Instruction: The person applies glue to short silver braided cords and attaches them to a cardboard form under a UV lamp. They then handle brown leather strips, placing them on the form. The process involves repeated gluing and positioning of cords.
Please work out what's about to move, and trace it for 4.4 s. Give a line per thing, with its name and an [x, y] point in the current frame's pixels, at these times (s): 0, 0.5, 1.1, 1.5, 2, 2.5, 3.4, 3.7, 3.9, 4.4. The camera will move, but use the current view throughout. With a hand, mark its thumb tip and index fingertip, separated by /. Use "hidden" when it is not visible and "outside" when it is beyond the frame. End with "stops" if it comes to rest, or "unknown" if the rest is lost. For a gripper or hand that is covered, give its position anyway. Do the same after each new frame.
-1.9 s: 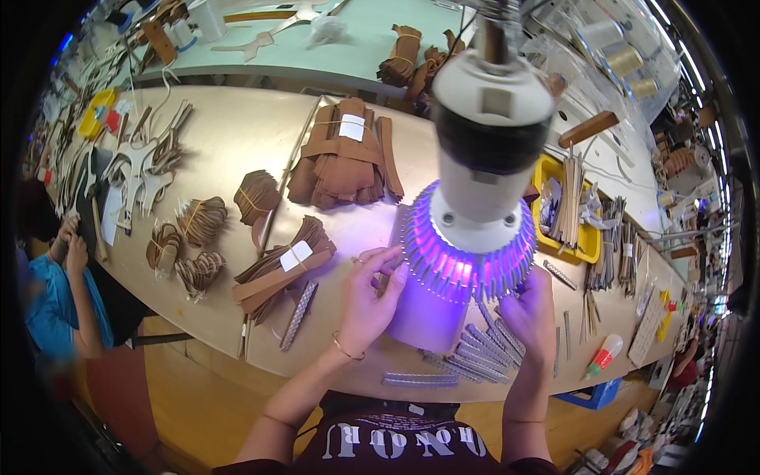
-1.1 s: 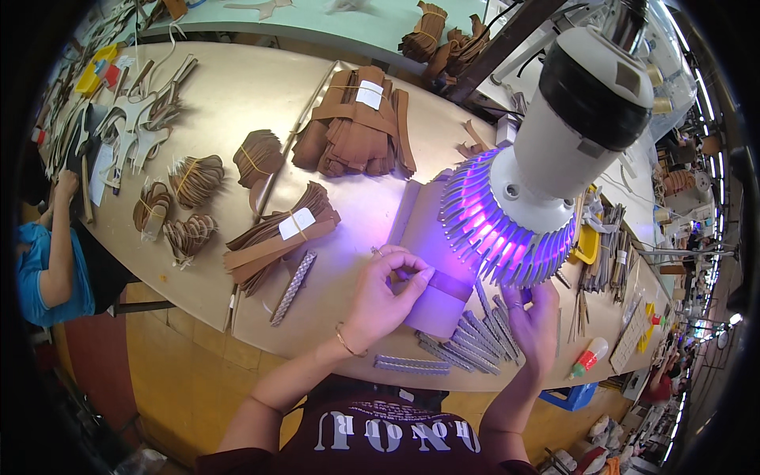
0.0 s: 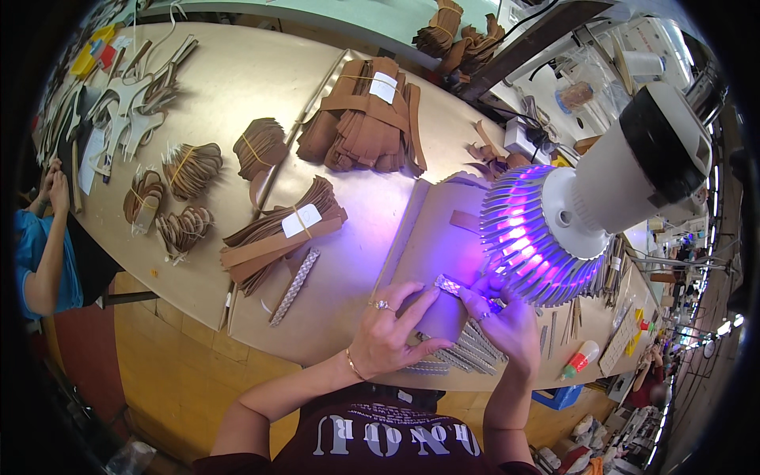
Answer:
silver braided cord: [457, 289] [457, 288] [461, 290] [464, 296] [449, 293] [438, 293] [429, 292] [431, 290] [444, 288] [421, 336]
brown leather strip: [455, 291] [455, 291] [455, 291] [455, 291] [455, 291] [455, 291] [455, 291] [455, 291] [457, 295] [430, 347]
left hand: [449, 342]/[432, 292] [449, 341]/[432, 289] [451, 343]/[431, 283] [434, 348]/[423, 279] [426, 348]/[416, 272] [413, 343]/[406, 272] [411, 345]/[393, 266] [417, 343]/[398, 268] [420, 341]/[410, 267] [366, 326]/[351, 268]
right hand: [463, 295]/[470, 291] [462, 293]/[469, 287] [460, 290]/[467, 271] [471, 298]/[477, 299] [464, 302]/[461, 306] [460, 295]/[447, 307] [452, 288]/[448, 300] [448, 289]/[452, 296] [466, 288]/[463, 279] [453, 341]/[465, 324]

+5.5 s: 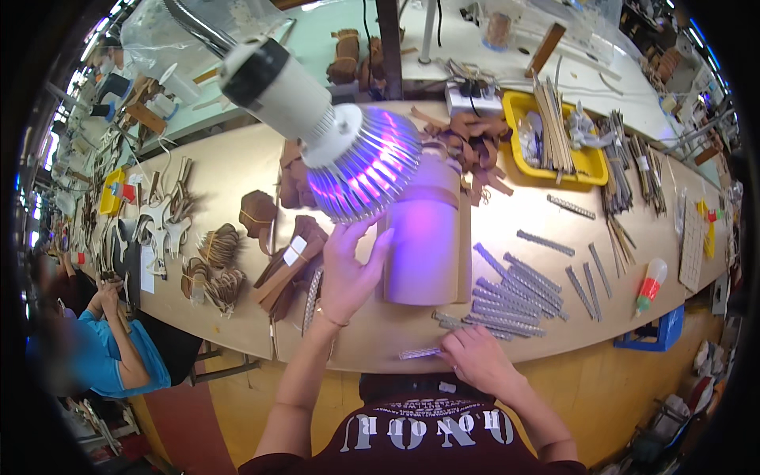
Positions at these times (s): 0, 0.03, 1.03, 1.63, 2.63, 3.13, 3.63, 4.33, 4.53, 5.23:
silver braided cord: [427, 353] [429, 346] [503, 266] [447, 244] [432, 250] [437, 247] [437, 248] [436, 247] [430, 246] [437, 247]
brown leather strip: [425, 196] [425, 196] [428, 250] stops
left hand: [386, 236]/[381, 210] [389, 228]/[384, 204] [421, 253]/[420, 253] [412, 277]/[410, 251] [440, 298]/[413, 263] [450, 303]/[415, 259] [450, 305]/[416, 260] [447, 304]/[410, 255] [441, 300]/[406, 249] [454, 307]/[411, 249]
right hand: [446, 358]/[444, 345] [449, 357]/[447, 344] [506, 279]/[513, 262] [468, 249]/[468, 243] [439, 249]/[453, 251] [444, 240]/[462, 248] stops

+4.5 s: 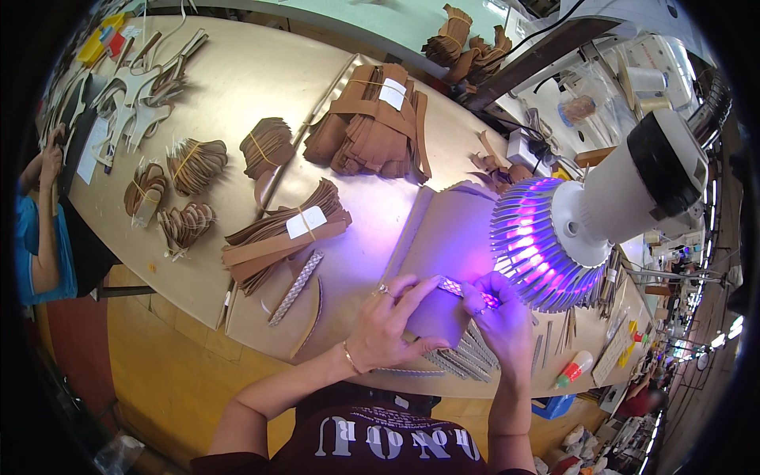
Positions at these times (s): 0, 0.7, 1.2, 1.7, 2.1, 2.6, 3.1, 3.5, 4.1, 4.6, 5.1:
silver braided cord: [461, 290] [461, 290] [458, 293] [461, 294] [455, 293] [453, 292] [448, 291] [447, 291] [453, 288] [478, 299] [342, 353]
brown leather strip: [457, 292] [457, 292] [457, 292] [457, 292] [457, 292] [457, 292] [457, 292] [457, 292] [457, 292] [464, 295] [337, 351]
left hand: [450, 344]/[434, 282] [448, 348]/[436, 281] [452, 348]/[444, 296] [434, 346]/[433, 296] [426, 342]/[421, 292] [418, 341]/[417, 290] [409, 340]/[412, 287] [404, 339]/[408, 285] [412, 333]/[415, 282] [425, 336]/[427, 280] [335, 295]/[329, 267]
right hand: [464, 290]/[476, 298] [465, 288]/[473, 297] [458, 293]/[472, 272] [481, 301]/[484, 307] [471, 301]/[467, 308] [464, 297]/[451, 302] [453, 290]/[441, 300] [450, 288]/[444, 302] [453, 279]/[449, 291] [477, 300]/[471, 284] [365, 384]/[371, 347]

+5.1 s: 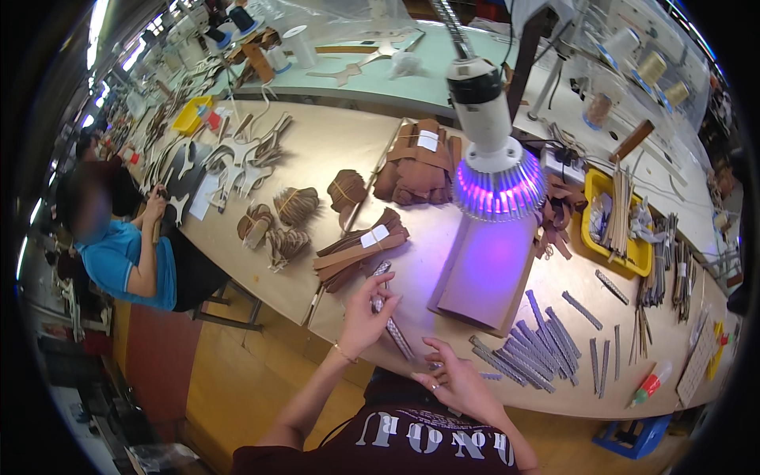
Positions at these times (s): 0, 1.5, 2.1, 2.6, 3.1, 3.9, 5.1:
silver braided cord: [398, 337] [386, 318] stops
brown leather strip: [395, 338] [375, 317] stops
slim bundle of brown leather strips with white label: [361, 249] [411, 237] [394, 227] [396, 217] [390, 227] [372, 203] [364, 266]
left hand: [399, 297]/[396, 276] [410, 231]/[380, 170] [378, 202]/[395, 200] [403, 217]/[389, 206] [380, 230]/[375, 220] [409, 212]/[385, 192] [379, 295]/[362, 221]
right hand: [418, 374]/[427, 342] [413, 213]/[431, 212] [403, 250]/[423, 228] [409, 255]/[416, 243] [406, 266]/[406, 254] [386, 239]/[394, 224] [385, 278]/[397, 269]

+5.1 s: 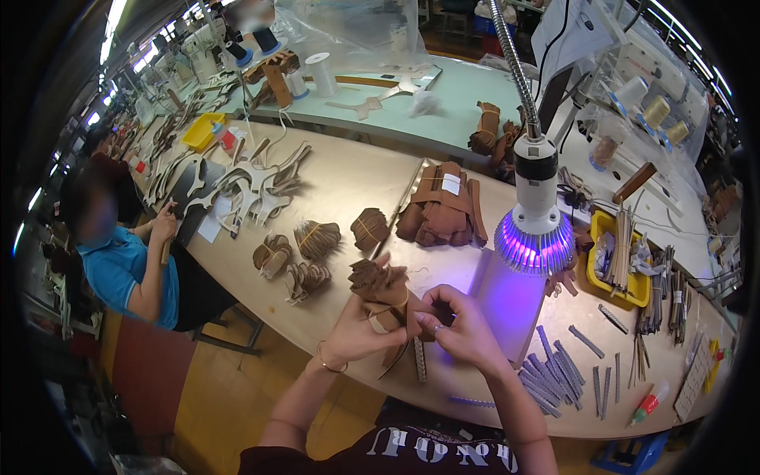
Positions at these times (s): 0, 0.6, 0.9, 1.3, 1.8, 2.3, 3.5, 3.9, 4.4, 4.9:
slim bundle of brown leather strips with white label: [387, 304] [380, 298] [376, 303] [375, 295] [375, 294] [359, 294] [392, 300] stops
left hand: [410, 334]/[392, 262] [399, 306]/[387, 274] [400, 305]/[378, 281] [390, 296]/[364, 279] [392, 305]/[356, 284] [364, 285]/[358, 268] [403, 309]/[389, 274] [405, 307]/[394, 276] [409, 309]/[405, 276] [410, 313]/[407, 279]
right hand: [414, 318]/[424, 309] [411, 317]/[421, 305] [406, 331]/[398, 316] [397, 342]/[398, 336] [390, 332]/[408, 309] [421, 349]/[437, 337] [409, 334]/[436, 309] [417, 326]/[436, 308] [413, 335]/[428, 296] [427, 317]/[433, 299]

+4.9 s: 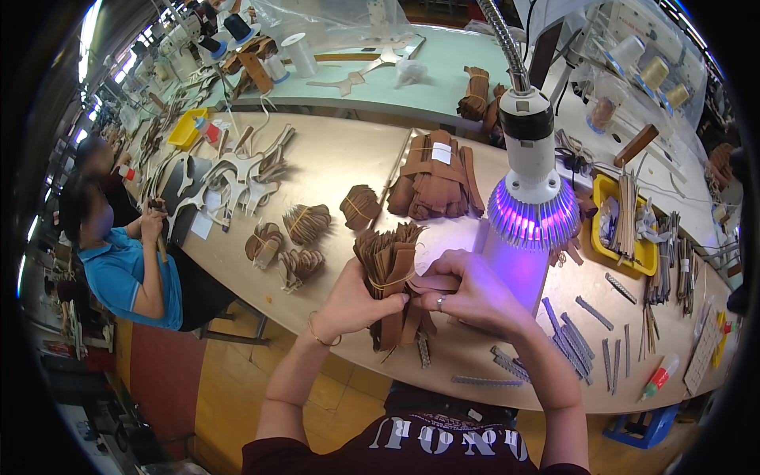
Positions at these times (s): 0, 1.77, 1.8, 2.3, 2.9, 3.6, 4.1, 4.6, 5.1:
slim bundle of brown leather strips with white label: [391, 280] [370, 270] [370, 270] [386, 291] [377, 269] [380, 276] [378, 270] [381, 269] [343, 252]
small bunch of brown leather strips: hidden hidden hidden hidden [422, 273] [426, 280] [418, 276] [416, 277] [412, 289]
left hand: [405, 295]/[400, 258] [388, 268]/[379, 248] [389, 270]/[379, 247] [408, 312]/[405, 261] [397, 284]/[394, 253] [396, 293]/[397, 254] [401, 289]/[394, 242] [400, 282]/[398, 255] [353, 251]/[354, 237]
right hand: [423, 298]/[430, 278] [403, 306]/[423, 269] [402, 307]/[421, 269] [429, 303]/[430, 292] [418, 286]/[429, 265] [414, 298]/[420, 277] [421, 292]/[413, 255] [423, 287]/[420, 264] [436, 321]/[449, 303]

